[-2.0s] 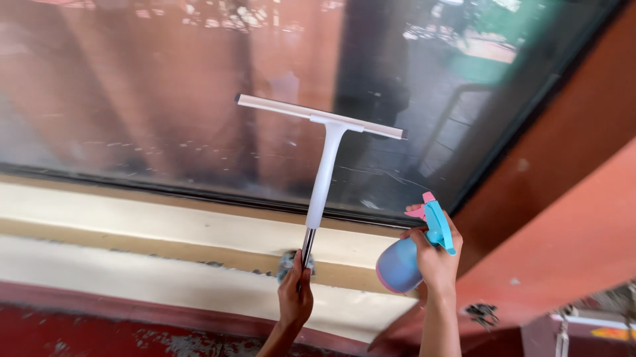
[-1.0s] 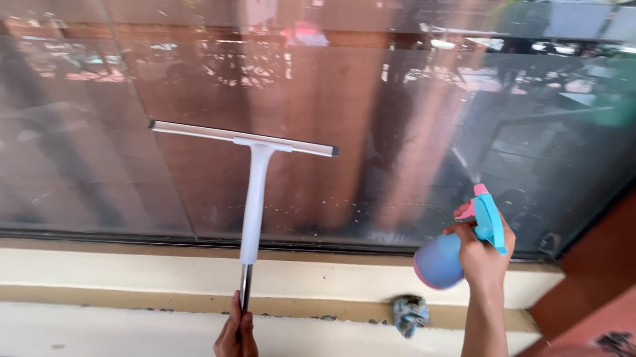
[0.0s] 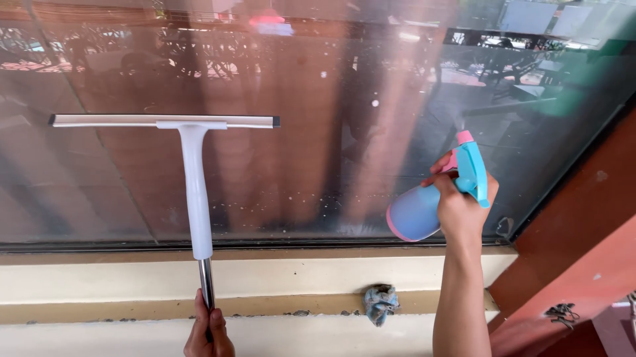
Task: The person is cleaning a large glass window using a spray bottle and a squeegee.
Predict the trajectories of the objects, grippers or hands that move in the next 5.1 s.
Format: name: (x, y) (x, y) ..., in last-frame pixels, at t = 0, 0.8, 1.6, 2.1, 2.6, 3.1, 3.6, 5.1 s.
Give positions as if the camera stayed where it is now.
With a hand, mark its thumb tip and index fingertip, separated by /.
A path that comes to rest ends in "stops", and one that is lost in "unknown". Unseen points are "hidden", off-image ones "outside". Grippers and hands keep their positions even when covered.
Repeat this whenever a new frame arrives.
white squeegee: (197, 193) (325, 172) (448, 141) (491, 119) (425, 117) (283, 107) (169, 105) (117, 114)
blue and pink spray bottle: (432, 201) (596, 209) outside outside outside (503, 198) (352, 195) (313, 178)
left hand: (213, 314)/(201, 294) (333, 286)/(318, 266) (429, 241)/(419, 227) (455, 217)/(453, 209) (407, 218)/(409, 215) (292, 220)/(299, 221) (187, 224)/(200, 228) (157, 226)/(177, 233)
right hand: (439, 182)/(439, 165) (618, 187)/(616, 170) outside outside outside (508, 178)/(500, 163) (355, 172)/(345, 160) (313, 147)/(306, 138)

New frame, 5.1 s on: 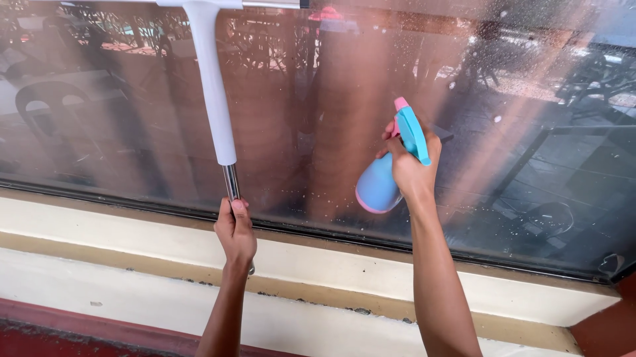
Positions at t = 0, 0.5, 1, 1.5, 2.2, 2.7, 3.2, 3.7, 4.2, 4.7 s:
white squeegee: (215, 94) (260, 83) (224, 101) (223, 108) (212, 115) (234, 117) (281, 119) (371, 123) (416, 114) (433, 112)
blue and pink spray bottle: (388, 172) (406, 186) (401, 188) (367, 204) (351, 206) (373, 217) (414, 233) (523, 238) (568, 248) (603, 261)
left hand: (234, 199)/(249, 208) (259, 190)/(272, 197) (241, 202)/(257, 208) (237, 208)/(252, 216) (230, 216)/(245, 224) (242, 216)/(256, 224) (280, 215)/(292, 225) (371, 221)/(381, 229) (400, 212)/(406, 222) (413, 209)/(419, 220)
right hand: (391, 141)/(386, 131) (410, 164)/(402, 136) (405, 166)/(396, 140) (365, 183)/(355, 162) (342, 189)/(330, 172) (370, 196)/(364, 183) (415, 217)/(408, 200) (523, 216)/(521, 208) (578, 230)/(575, 220) (612, 246)/(605, 226)

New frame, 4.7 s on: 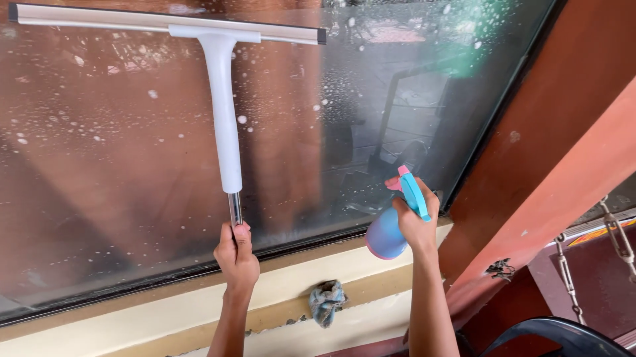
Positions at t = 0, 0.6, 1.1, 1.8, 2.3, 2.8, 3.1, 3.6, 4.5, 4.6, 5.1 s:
white squeegee: (226, 121) (306, 108) (326, 114) (316, 121) (331, 125) (302, 136) (291, 142) (236, 150) (257, 170) (277, 164) (336, 144)
blue and pink spray bottle: (395, 221) (475, 204) (476, 218) (454, 245) (457, 239) (437, 230) (421, 232) (364, 246) (382, 289) (403, 286) (448, 268)
left hand: (237, 225)/(250, 233) (323, 209)/(332, 216) (343, 213)/(351, 218) (342, 218)/(350, 223) (350, 218)/(356, 224) (330, 229)/(339, 233) (320, 233)/(329, 237) (258, 247)/(269, 251) (274, 260)/(284, 265) (296, 251)/(305, 256) (347, 233)/(354, 239)
right hand: (398, 206)/(389, 191) (482, 188)/(475, 174) (472, 201)/(465, 185) (450, 222)/(448, 218) (451, 224)/(442, 214) (431, 216)/(426, 213) (415, 218)/(408, 211) (360, 231)/(351, 224) (377, 263)/(371, 255) (397, 260)/(394, 256) (443, 244)/(438, 236)

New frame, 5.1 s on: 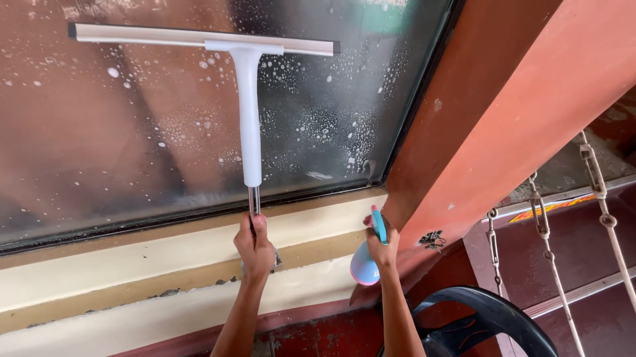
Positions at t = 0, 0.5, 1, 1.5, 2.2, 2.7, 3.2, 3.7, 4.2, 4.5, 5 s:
white squeegee: (249, 124) (191, 141) (95, 155) (46, 170) outside outside outside outside outside outside outside
blue and pink spray bottle: (368, 256) (317, 256) (246, 266) (211, 261) (183, 265) (161, 303) (72, 299) (70, 300) (69, 298) (30, 285) outside
left hand: (255, 217)/(265, 224) (209, 231)/(222, 234) (121, 254)/(140, 256) (84, 269)/(108, 270) (39, 278)/(66, 277) outside/(11, 288) outside outside outside outside outside
right hand: (366, 232)/(362, 224) (312, 236)/(304, 231) (242, 249)/(231, 242) (216, 244)/(202, 233) (182, 248)/(167, 239) (163, 275)/(158, 268) (83, 280)/(71, 272) (73, 279)/(59, 273) (65, 280)/(49, 270) (34, 268)/(18, 263) outside

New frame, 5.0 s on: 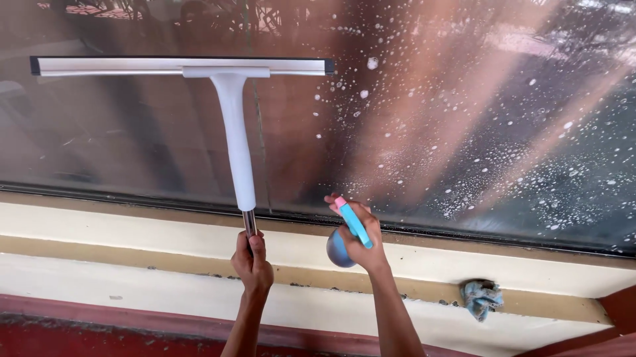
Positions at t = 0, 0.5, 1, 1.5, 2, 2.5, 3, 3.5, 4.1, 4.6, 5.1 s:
white squeegee: (238, 149) (215, 152) (223, 155) (232, 156) (230, 160) (262, 137) (295, 131) (447, 89) outside outside outside
blue and pink spray bottle: (345, 239) (326, 247) (328, 276) (337, 263) (376, 216) (404, 196) (438, 206) (591, 199) outside outside outside
left hand: (252, 238)/(265, 239) (232, 238)/(246, 240) (234, 240)/(248, 242) (241, 241)/(254, 240) (251, 242)/(263, 242) (274, 229)/(284, 227) (292, 219)/(297, 216) (379, 192)/(376, 187) (587, 157)/(566, 148) outside outside
right hand: (346, 231)/(331, 203) (328, 232)/(317, 216) (324, 253)/(317, 248) (336, 247)/(328, 235) (385, 204)/(378, 190) (416, 184)/(406, 172) (455, 191)/(455, 155) (631, 187)/outside outside outside outside

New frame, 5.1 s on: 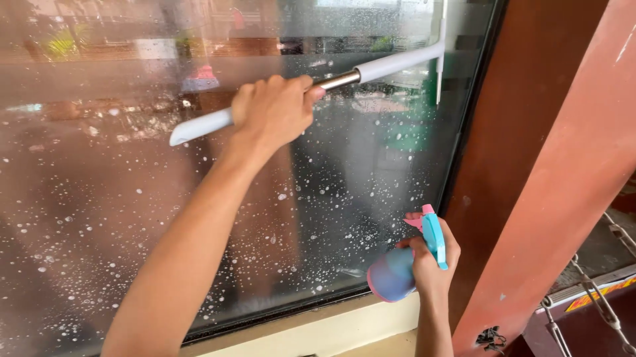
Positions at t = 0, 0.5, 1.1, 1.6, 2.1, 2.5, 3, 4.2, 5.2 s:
white squeegee: (366, 71) (277, 78) (127, 99) outside outside (0, 116) (159, 114) (383, 110) (158, 141)
blue and pink spray bottle: (400, 265) (355, 267) (285, 288) (247, 302) (238, 306) (277, 306) (360, 288) (464, 287) (319, 279)
left hand: (312, 84)/(299, 101) (215, 99)/(206, 107) (37, 138)/(31, 145) outside outside (76, 166)/(112, 177) (217, 156)/(247, 159) (350, 150)/(338, 159) (76, 171)/(58, 175)
right hand: (419, 250)/(413, 218) (368, 250)/(360, 221) (298, 266)/(291, 235) (261, 277)/(250, 248) (248, 280)/(238, 251) (290, 281)/(281, 252) (372, 267)/(361, 236) (483, 265)/(475, 229) (336, 256)/(328, 224)

